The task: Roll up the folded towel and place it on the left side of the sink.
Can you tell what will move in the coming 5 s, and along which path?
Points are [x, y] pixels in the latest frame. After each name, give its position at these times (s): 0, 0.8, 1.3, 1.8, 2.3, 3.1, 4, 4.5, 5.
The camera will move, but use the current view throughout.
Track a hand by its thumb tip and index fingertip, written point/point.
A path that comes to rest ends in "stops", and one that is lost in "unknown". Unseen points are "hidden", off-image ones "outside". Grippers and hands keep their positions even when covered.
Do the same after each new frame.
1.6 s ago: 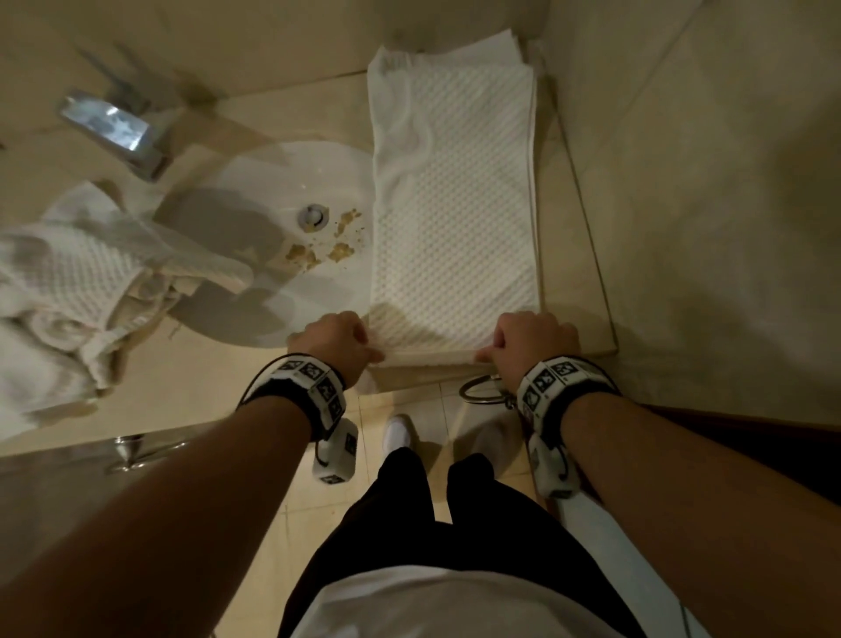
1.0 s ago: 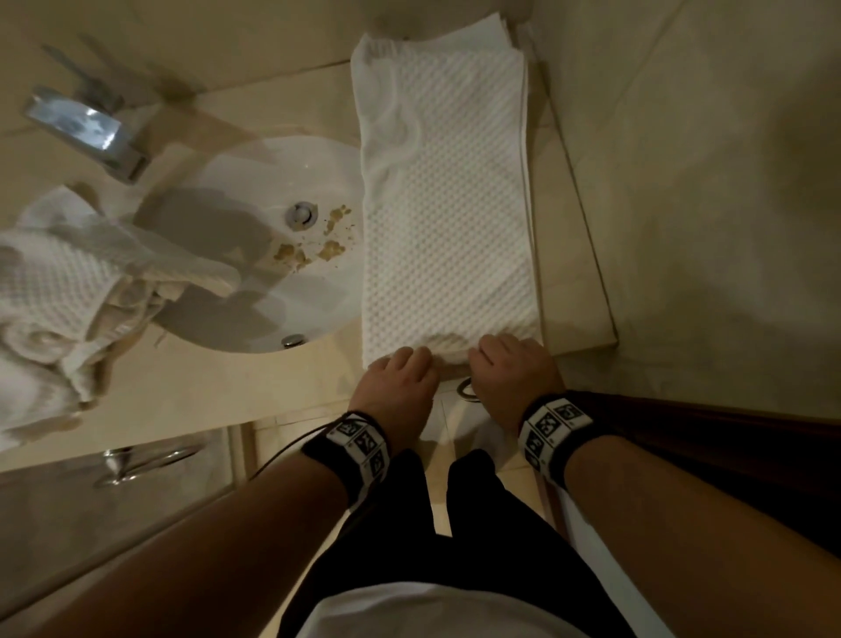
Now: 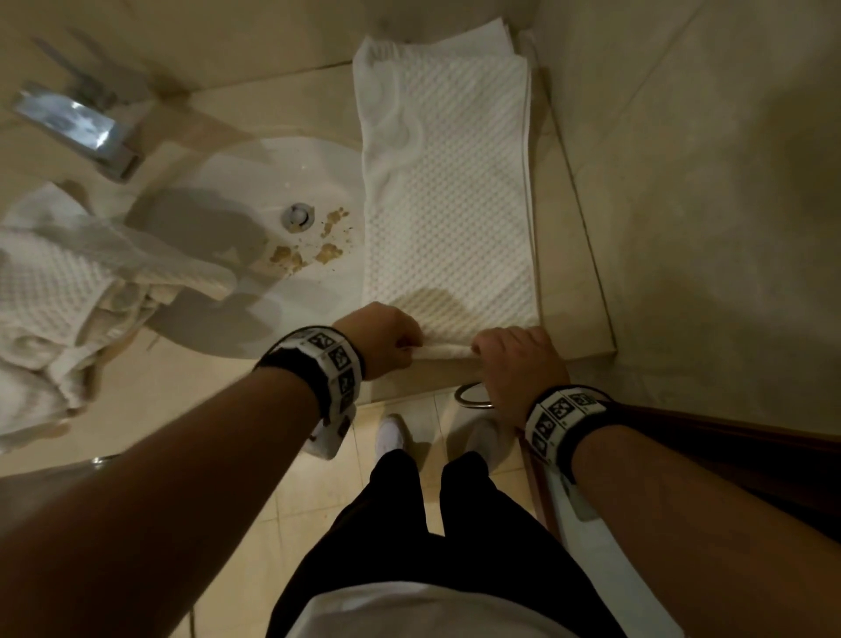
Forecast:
left hand: [406, 351]/[418, 342] [403, 380]/[411, 352] [398, 388]/[405, 352] [419, 391]/[430, 366] [415, 357]/[423, 354] [482, 389]/[434, 328] [469, 397]/[429, 357] [473, 365]/[436, 332] [466, 407]/[446, 345]
right hand: [492, 371]/[481, 357] [490, 362]/[482, 356] [495, 357]/[483, 342] [515, 405]/[501, 370] [511, 369]/[486, 344] [509, 375]/[497, 333] [501, 376]/[491, 358] [492, 363]/[483, 341] [466, 407]/[471, 344]

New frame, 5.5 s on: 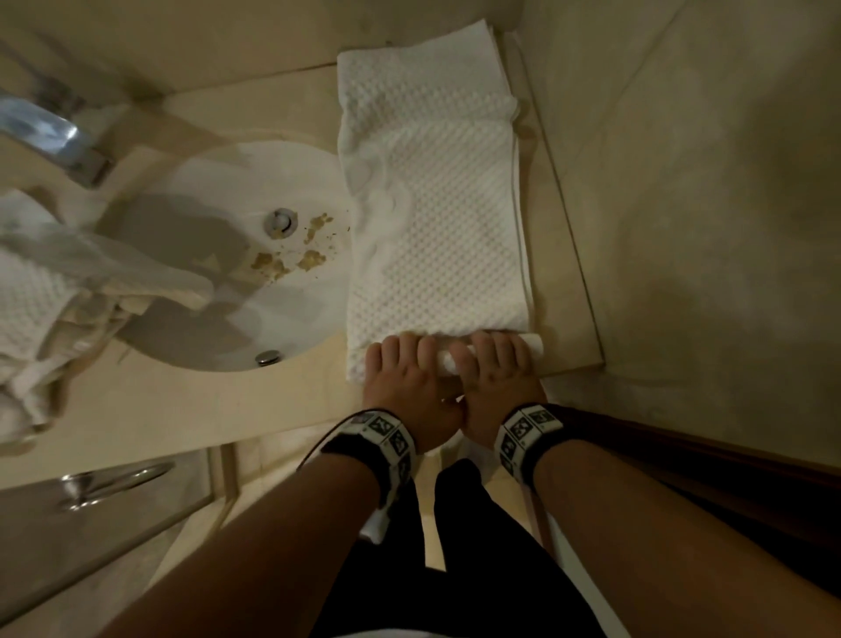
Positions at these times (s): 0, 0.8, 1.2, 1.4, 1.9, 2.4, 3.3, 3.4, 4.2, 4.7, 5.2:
left hand: [463, 402]/[428, 359] [456, 416]/[432, 357] [439, 435]/[426, 349] [445, 422]/[424, 336] [462, 375]/[432, 305] [410, 371]/[426, 336] [430, 373]/[416, 303] [443, 383]/[424, 322] [450, 382]/[437, 310] [468, 372]/[439, 306] [427, 366]/[442, 304]
right hand: [460, 414]/[459, 356] [454, 424]/[452, 351] [459, 408]/[455, 338] [454, 407]/[457, 323] [449, 350]/[449, 297] [465, 361]/[453, 304] [462, 326]/[465, 309] [468, 342]/[473, 327] [452, 398]/[462, 308] [457, 361]/[459, 280] [492, 374]/[482, 331]

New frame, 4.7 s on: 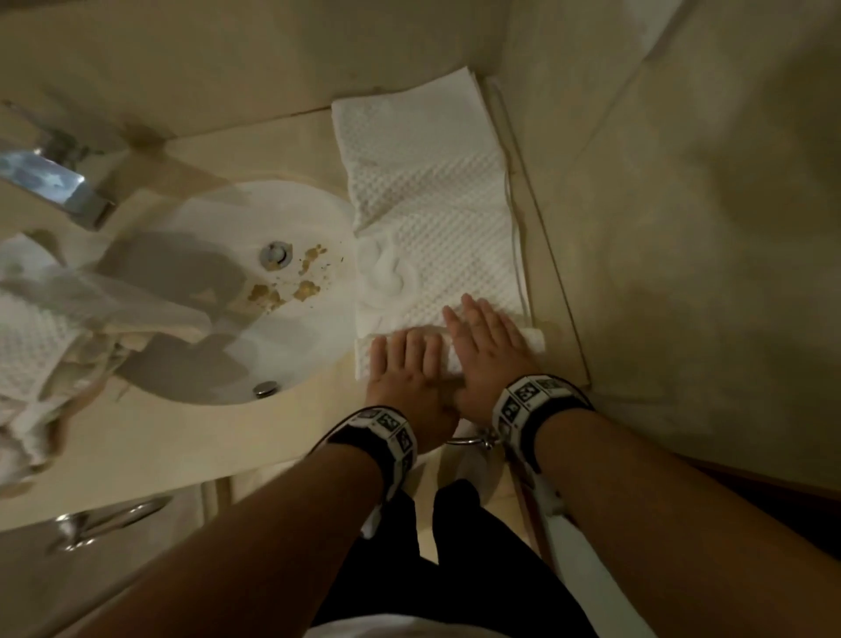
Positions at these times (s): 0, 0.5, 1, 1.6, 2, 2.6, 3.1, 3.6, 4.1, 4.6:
white waffle-textured towel: [434, 239] [429, 244] [426, 248] [424, 236] [424, 237] [423, 237] [454, 298] [454, 283] [453, 275] [452, 254]
left hand: [461, 398]/[431, 333] [422, 393]/[434, 332] [419, 388]/[424, 356] [450, 342]/[411, 315] [427, 383]/[425, 314] [445, 375]/[424, 302] [474, 469]/[451, 386] [466, 417]/[448, 369] [450, 400]/[439, 328] [443, 368]/[440, 310]
right hand: [450, 386]/[450, 308] [484, 399]/[473, 357] [467, 381]/[461, 360] [464, 382]/[460, 343] [468, 348]/[465, 327] [464, 340]/[457, 308] [488, 425]/[486, 392] [469, 397]/[469, 346] [458, 393]/[458, 321] [448, 349]/[460, 300]

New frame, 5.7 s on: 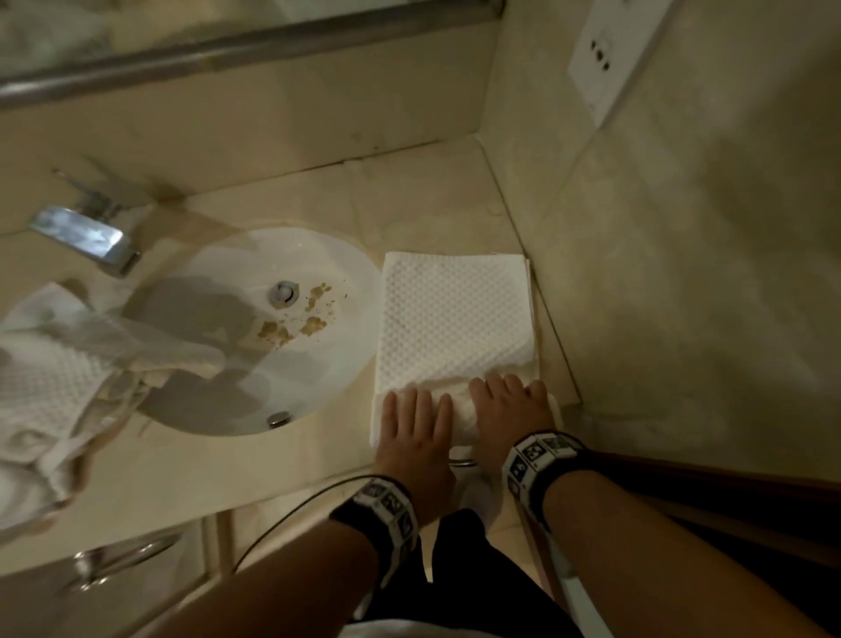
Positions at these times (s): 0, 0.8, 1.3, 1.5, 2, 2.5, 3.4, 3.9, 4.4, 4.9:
white waffle-textured towel: [457, 353] [457, 326] [456, 304] [454, 298] [458, 332] [455, 357] [452, 351] [440, 331] [435, 337] [382, 306]
left hand: [452, 473]/[435, 411] [439, 397]/[440, 345] [446, 362]/[442, 323] [457, 351]/[442, 311] [442, 385]/[447, 337] [459, 417]/[439, 366] [443, 386]/[440, 329] [451, 327]/[408, 301] [401, 299]/[390, 326] [326, 289]/[307, 321]
right hand: [474, 439]/[472, 390] [469, 403]/[464, 344] [466, 361]/[464, 327] [464, 348]/[461, 311] [463, 367]/[460, 335] [452, 409]/[458, 359] [462, 384]/[455, 322] [459, 353]/[449, 301] [465, 360]/[453, 303] [440, 323]/[467, 282]

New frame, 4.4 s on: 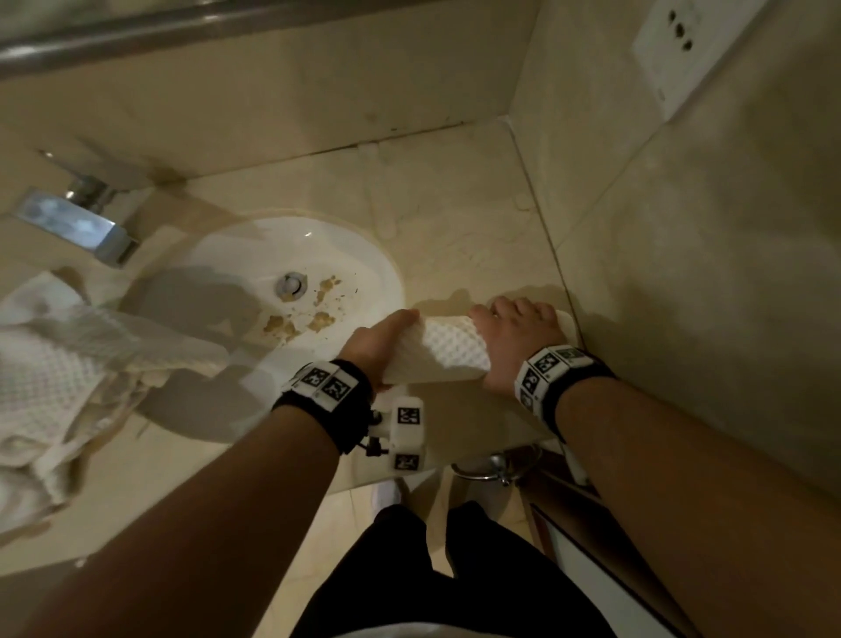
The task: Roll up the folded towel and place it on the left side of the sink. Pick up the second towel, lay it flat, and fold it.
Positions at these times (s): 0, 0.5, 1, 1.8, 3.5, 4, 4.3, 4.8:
white waffle-textured towel: [453, 347] [396, 319] [247, 395] outside outside outside outside outside
left hand: [418, 306]/[404, 332] [336, 298]/[315, 327] [128, 426]/[158, 432] outside outside outside outside outside
right hand: [485, 374]/[474, 310] [462, 339]/[493, 293] [287, 319]/[331, 322] outside unknown

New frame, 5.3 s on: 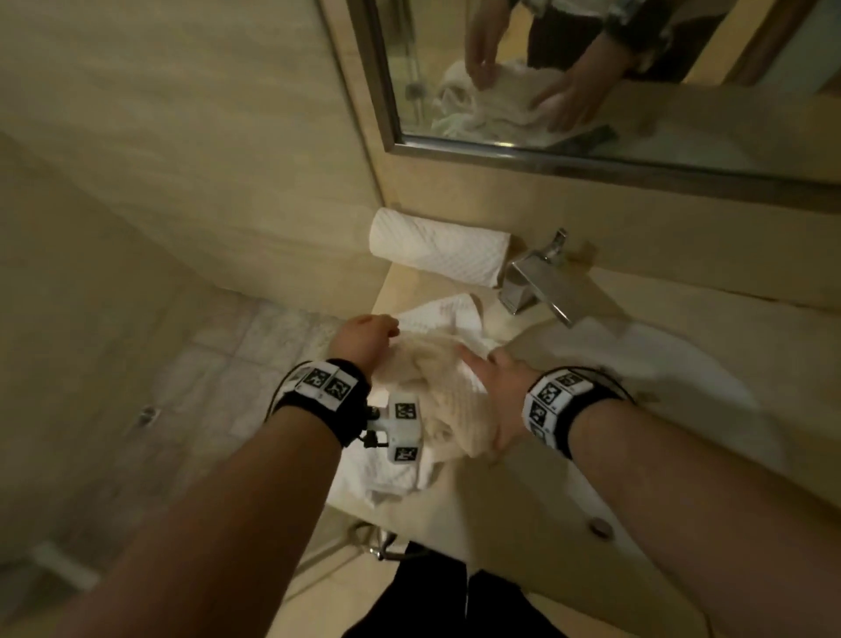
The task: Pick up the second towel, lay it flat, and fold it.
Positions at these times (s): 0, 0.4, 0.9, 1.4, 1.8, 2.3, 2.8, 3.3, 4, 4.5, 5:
white waffle-textured towel: [434, 401] [428, 384] [407, 404] [511, 410] outside hidden outside outside outside outside outside
left hand: [393, 321]/[400, 331] [399, 389]/[402, 400] [498, 512]/[465, 456] [486, 378]/[481, 420] unknown
right hand: [493, 461]/[461, 349] [497, 414]/[475, 373] [503, 517]/[522, 493] [735, 383]/[757, 426] unknown

